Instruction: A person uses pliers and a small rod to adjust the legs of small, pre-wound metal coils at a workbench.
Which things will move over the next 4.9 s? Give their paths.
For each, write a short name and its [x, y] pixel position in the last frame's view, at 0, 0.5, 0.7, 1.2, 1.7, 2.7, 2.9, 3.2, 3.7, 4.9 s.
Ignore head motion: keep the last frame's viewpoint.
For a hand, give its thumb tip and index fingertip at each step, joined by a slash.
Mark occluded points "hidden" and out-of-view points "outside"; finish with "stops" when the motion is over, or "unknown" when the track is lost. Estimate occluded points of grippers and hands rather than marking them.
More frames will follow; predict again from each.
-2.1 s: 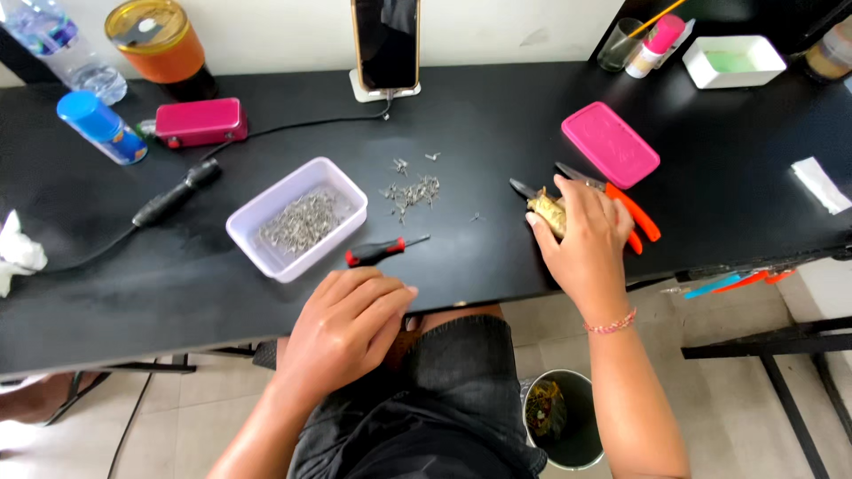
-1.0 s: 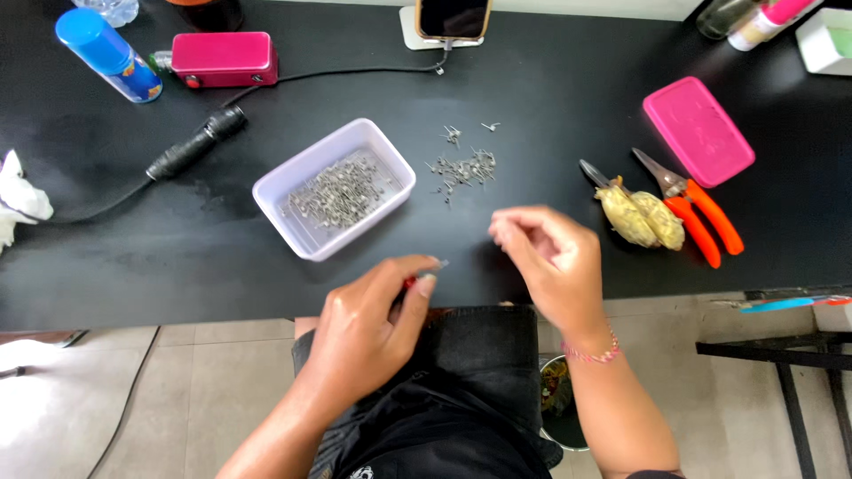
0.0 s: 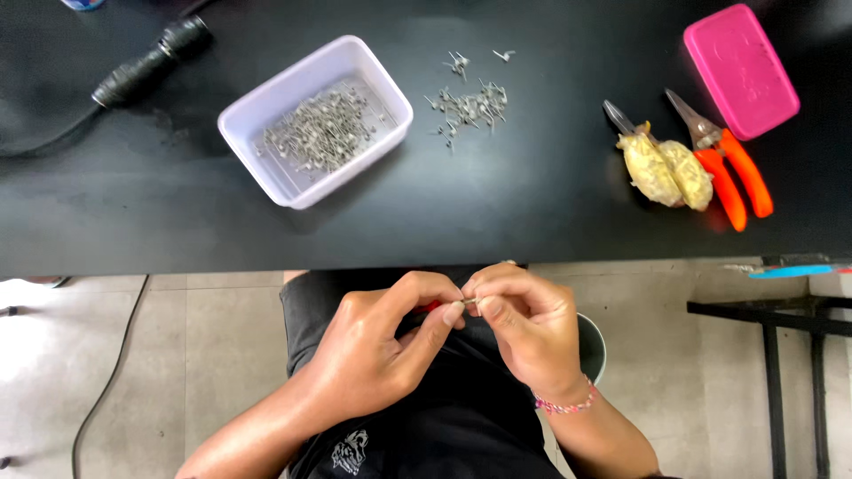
pliers with yellow taped handles: [659, 165] [657, 154] [646, 152] [634, 152] [578, 179] [498, 239] [493, 240] [495, 245] [506, 257] [563, 263]
small red and black screwdriver: [434, 306] [438, 276] [448, 279] [449, 193] [418, 193] [418, 193] [418, 193] [418, 193] [418, 193] [458, 249]
small metal coil spring: [469, 302] [459, 275] [467, 279] [472, 191] [468, 197] [461, 208] [461, 208] [461, 208] [461, 208] [480, 247]
left hand: [451, 307]/[455, 301] [450, 281]/[456, 287] [454, 280]/[463, 292] [455, 185]/[449, 197] [467, 215]/[487, 170] [505, 252]/[499, 242] [501, 252]/[493, 235] [505, 261]/[492, 248] [514, 272]/[497, 252] [457, 249]/[489, 229]
right hand: [489, 302]/[480, 294] [669, 157]/[686, 135] [614, 160]/[663, 117] [606, 159]/[646, 110] [539, 178]/[610, 148] [537, 262]/[539, 250] [521, 278]/[537, 251] [526, 278]/[538, 261] [537, 284]/[542, 260] [517, 257]/[524, 252]

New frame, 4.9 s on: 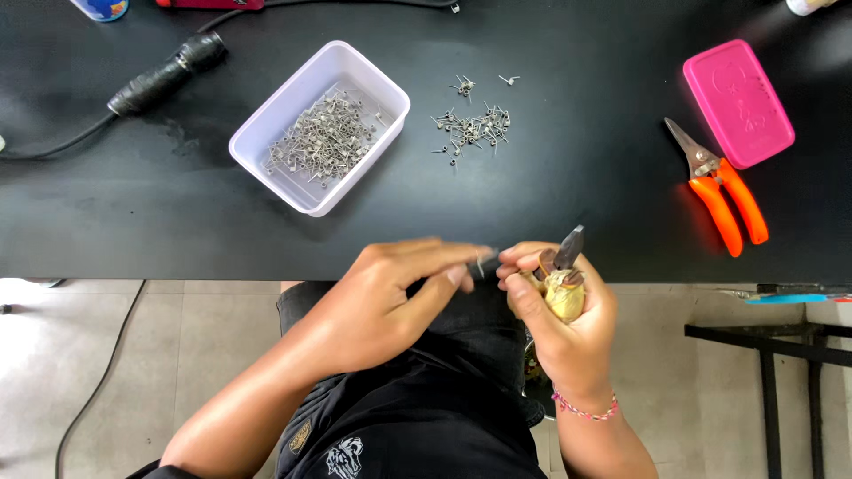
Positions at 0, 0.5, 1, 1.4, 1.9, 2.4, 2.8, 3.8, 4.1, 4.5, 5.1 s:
pliers with yellow taped handles: [562, 283] [527, 310] [523, 299] [519, 299] [518, 298] [511, 300] [511, 303] [505, 298] [509, 306] [517, 313] [513, 365]
small red and black screwdriver: [459, 267] [435, 289] [421, 219] [418, 186] [419, 199] [407, 185] [420, 193] [426, 199] [427, 202] [453, 196] [451, 302]
small metal coil spring: [481, 265] [466, 288] [474, 236] [471, 222] [471, 234] [465, 251] [468, 255] [470, 254] [475, 260] [479, 256] [470, 302]
left hand: [459, 267]/[490, 248] [459, 281]/[464, 302] [462, 224]/[462, 233] [457, 196]/[462, 216] [459, 212]/[461, 227] [446, 199]/[447, 222] [449, 209]/[466, 220] [445, 208]/[466, 228] [449, 214]/[466, 226] [456, 230]/[465, 210] [444, 300]/[460, 292]
right hand: [517, 276]/[524, 271] [557, 304]/[539, 244] [527, 299]/[540, 279] [526, 298]/[537, 296] [511, 299]/[529, 298] [517, 301]/[520, 300] [515, 302]/[529, 300] [519, 300]/[529, 303] [514, 315]/[528, 310] [509, 321]/[539, 318] [504, 374]/[531, 368]

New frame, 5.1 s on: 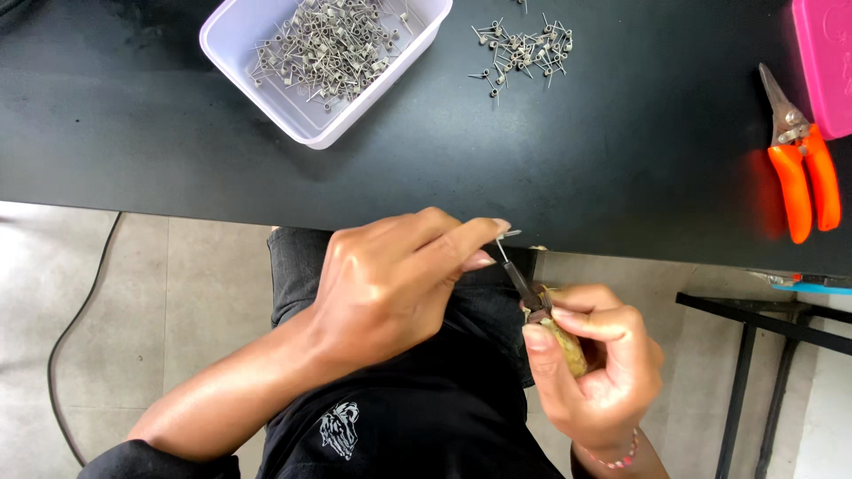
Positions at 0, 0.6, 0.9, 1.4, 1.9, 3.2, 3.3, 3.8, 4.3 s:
pliers with yellow taped handles: [546, 322] [550, 331] [545, 326] [555, 331] [558, 322] [578, 337] [572, 330] [582, 344] [589, 358]
small red and black screwdriver: [490, 241] [516, 267] [500, 260] [527, 268] [488, 257] [511, 227] [508, 231] [461, 222] [542, 240]
small metal coil spring: [501, 242] [510, 269] [503, 266] [522, 272] [517, 252] [524, 244] [519, 244] [529, 247] [536, 266]
left hand: [473, 237]/[498, 228] [490, 290]/[489, 252] [482, 272]/[499, 247] [504, 281]/[508, 258] [491, 250]/[509, 235] [502, 210]/[531, 230] [495, 207]/[535, 254] [521, 215]/[515, 224] [510, 236]/[494, 239]
right hand: [534, 332]/[567, 327] [542, 345]/[574, 336] [535, 341]/[564, 329] [547, 344]/[576, 334] [546, 329]/[574, 321] [564, 347]/[600, 342] [563, 343]/[593, 338] [576, 358]/[609, 350] [605, 364]/[628, 356]

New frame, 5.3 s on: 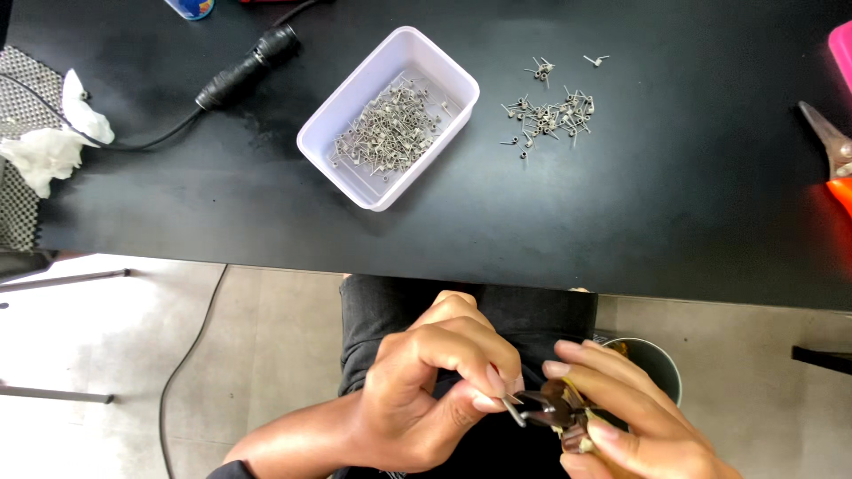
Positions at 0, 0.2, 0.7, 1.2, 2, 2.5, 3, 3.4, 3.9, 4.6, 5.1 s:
pliers with yellow taped handles: [570, 415] [569, 410] [591, 406] [601, 371] [556, 383] [556, 377] [563, 381] [567, 386] [609, 437] [581, 475] [588, 459]
small red and black screwdriver: [506, 403] [503, 396] [476, 362] [511, 367] [451, 323] [463, 313] [461, 319] [466, 327] [441, 372] [456, 363] [458, 358]
small metal coil spring: [513, 402] [511, 393] [519, 388] [560, 338] hidden hidden [545, 332] [585, 328] [560, 357] [517, 409] [511, 416]
left hand: [492, 388]/[490, 386] [488, 373]/[488, 376] [485, 374]/[501, 383] [484, 350]/[499, 314] [507, 319]/[500, 338] [512, 310]/[503, 323] [515, 314]/[508, 326] [518, 317]/[506, 330] [481, 422]/[504, 378] [490, 443]/[520, 388] [497, 406]/[523, 413]
right hand: [576, 453]/[564, 382] [567, 440]/[582, 409] [598, 429]/[597, 387] [592, 408]/[601, 380] [564, 403]/[592, 391] [561, 396]/[590, 387] [568, 404]/[603, 395] [585, 406]/[617, 392] [621, 350]/[573, 417] [553, 445]/[595, 473] [555, 435]/[574, 421]

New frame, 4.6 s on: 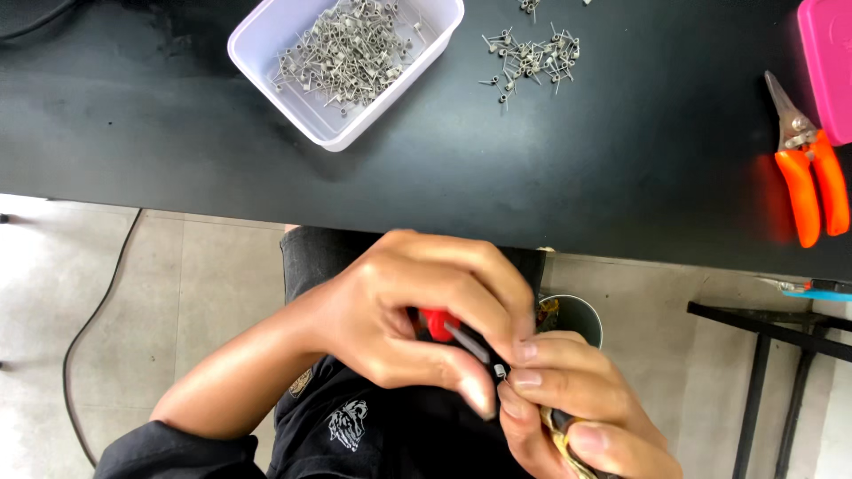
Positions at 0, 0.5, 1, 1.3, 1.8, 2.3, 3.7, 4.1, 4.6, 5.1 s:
pliers with yellow taped handles: [566, 436] [574, 421] [586, 389] [588, 387] [594, 340] [487, 287] [492, 337] stops
small red and black screwdriver: [439, 323] [442, 319] [463, 314] [465, 326] [450, 299] [565, 150] [379, 290] [419, 263] [424, 261] [432, 272]
small metal coil spring: [501, 371] [501, 381] [515, 361] [516, 346] [519, 323] [627, 86] hidden [738, 66] stops
small metal coil spring: hidden hidden hidden hidden hidden hidden hidden hidden [517, 149] [506, 182]
left hand: [480, 412]/[509, 351] [490, 372]/[513, 377] [503, 363]/[536, 355] [509, 358]/[533, 363] [523, 323]/[535, 313] [592, 163]/[608, 126] [395, 248]/[397, 247] [421, 226]/[450, 235] [428, 223]/[455, 235] [443, 247]/[469, 252]
right hand: [528, 404]/[588, 436] [535, 396]/[559, 382] [521, 383]/[559, 366] [504, 388]/[551, 365] [533, 335]/[575, 314] [468, 302]/[473, 258] outside [529, 123]/[507, 101] [548, 166]/[522, 152] [505, 198]/[503, 192]

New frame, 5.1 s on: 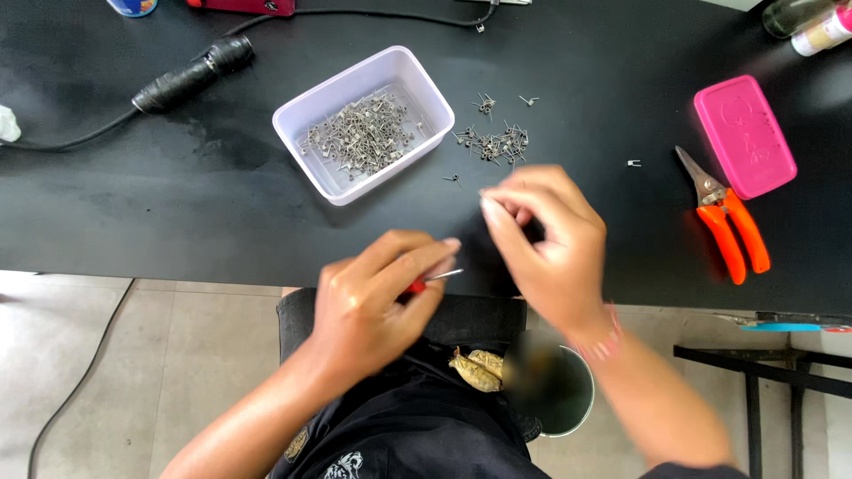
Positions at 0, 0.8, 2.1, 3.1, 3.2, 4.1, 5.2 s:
pliers with yellow taped handles: [478, 369] [478, 369] [514, 398] [519, 344] [519, 346] [513, 360] [513, 353]
small red and black screwdriver: [417, 283] [474, 357] [458, 303] [434, 306] [434, 307] [446, 319] [455, 320]
small metal coil spring: [483, 196] [533, 349] [496, 299] [480, 290] [482, 290] [482, 306] [486, 307]
left hand: [428, 260]/[456, 249] [496, 359]/[504, 347] [483, 296]/[493, 303] [469, 293]/[475, 293] [469, 295]/[476, 292] [464, 313]/[485, 308] [466, 304]/[486, 310]
right hand: [484, 211]/[481, 209] [524, 360]/[555, 359] [522, 410]/[480, 365] [521, 357]/[541, 353] [520, 361]/[539, 354] [526, 372]/[540, 360] [528, 370]/[541, 361]

